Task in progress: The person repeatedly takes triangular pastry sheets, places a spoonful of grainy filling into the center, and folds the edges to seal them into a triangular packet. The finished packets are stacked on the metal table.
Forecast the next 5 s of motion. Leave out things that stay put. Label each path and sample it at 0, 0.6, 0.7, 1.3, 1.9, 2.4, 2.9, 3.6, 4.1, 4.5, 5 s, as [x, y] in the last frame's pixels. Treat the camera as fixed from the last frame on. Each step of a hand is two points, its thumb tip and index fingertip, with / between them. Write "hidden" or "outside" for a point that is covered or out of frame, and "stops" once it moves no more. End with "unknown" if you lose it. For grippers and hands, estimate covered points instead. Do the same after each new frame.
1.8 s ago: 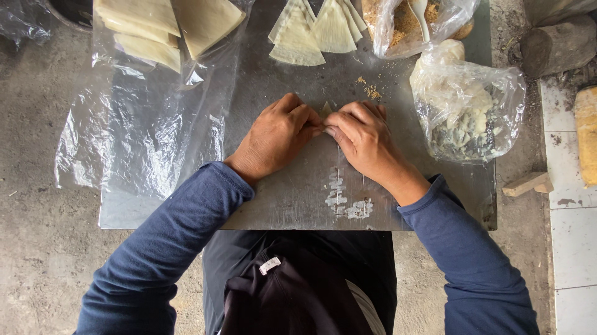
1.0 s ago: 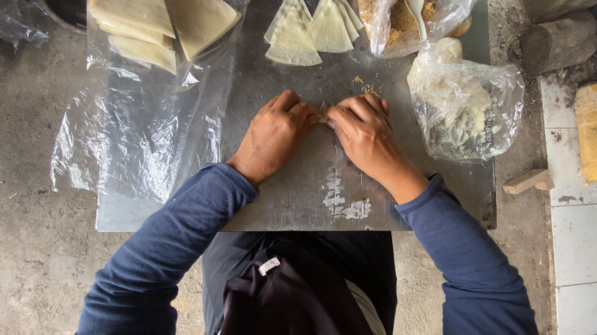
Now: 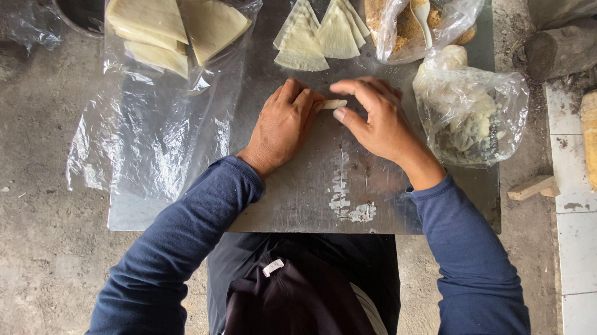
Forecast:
small rolled pastry packet: [331, 104] [345, 201] [332, 278] hidden hidden hidden hidden hidden hidden hidden hidden
triangular pastry sheet: [338, 36] [338, 36] [338, 36] [338, 36] [338, 36] [333, 24] outside [321, 123] [326, 129] stops
white plastic spoon: [424, 19] [424, 19] [424, 19] [424, 19] [424, 19] [424, 19] [424, 19] [424, 19] [424, 19] [421, 13] [424, 38]
left hand: [320, 108]/[316, 101] [289, 82]/[294, 69] [271, 67]/[276, 57] [275, 73]/[272, 67] [278, 76]/[275, 71] [279, 77]/[277, 69] [281, 79]/[279, 73] [317, 119]/[304, 102] [310, 135]/[309, 117] [309, 132]/[310, 114] [305, 134]/[307, 113]
right hand: [340, 113]/[338, 90] [349, 213]/[349, 187] [338, 291]/[336, 271] [311, 216]/[316, 212] [341, 74]/[337, 54] [342, 37]/[345, 41] outside [330, 151]/[324, 141] [418, 53]/[422, 46] [434, 41]/[436, 33] [445, 49]/[440, 44]

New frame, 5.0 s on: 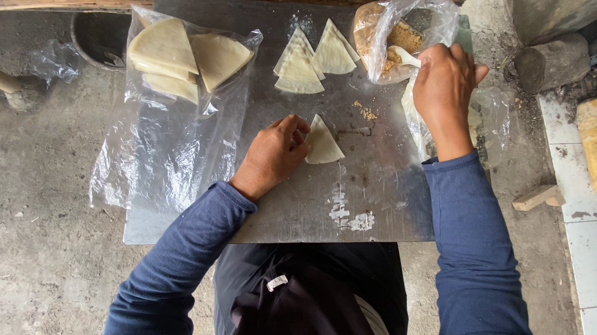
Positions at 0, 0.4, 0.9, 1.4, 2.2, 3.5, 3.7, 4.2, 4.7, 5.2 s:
white plastic spoon: [408, 59] [416, 47] [364, 114] [333, 138] [333, 138] [399, 47] stops
left hand: [304, 148]/[305, 129] [304, 148]/[303, 131] [301, 148]/[300, 137] [301, 149]/[298, 137] [299, 148]/[300, 136] [306, 144]/[306, 132] [307, 146]/[306, 132] [305, 147]/[306, 139] [311, 165]/[312, 155] [311, 150]/[311, 141]
right hand: [429, 67]/[424, 63] [438, 54]/[431, 54] [398, 118]/[390, 115] [365, 151]/[355, 139] [366, 152]/[359, 141] [337, 157]/[335, 150] [332, 154]/[328, 147] [324, 153]/[325, 142] [327, 166]/[326, 153] [323, 163]/[324, 150]

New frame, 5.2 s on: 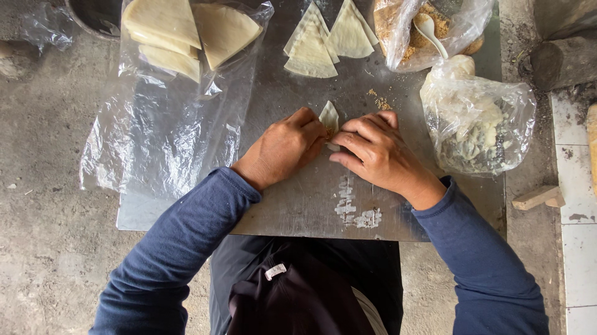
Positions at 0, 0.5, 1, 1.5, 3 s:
left hand: [322, 143]/[323, 134] [321, 143]/[322, 134] [321, 133]/[322, 124] [319, 130]/[314, 117] [320, 128]/[312, 123]
right hand: [334, 158]/[336, 144] [331, 152]/[334, 138] [338, 134]/[333, 130] [335, 133]/[334, 129] [326, 137]/[328, 128]

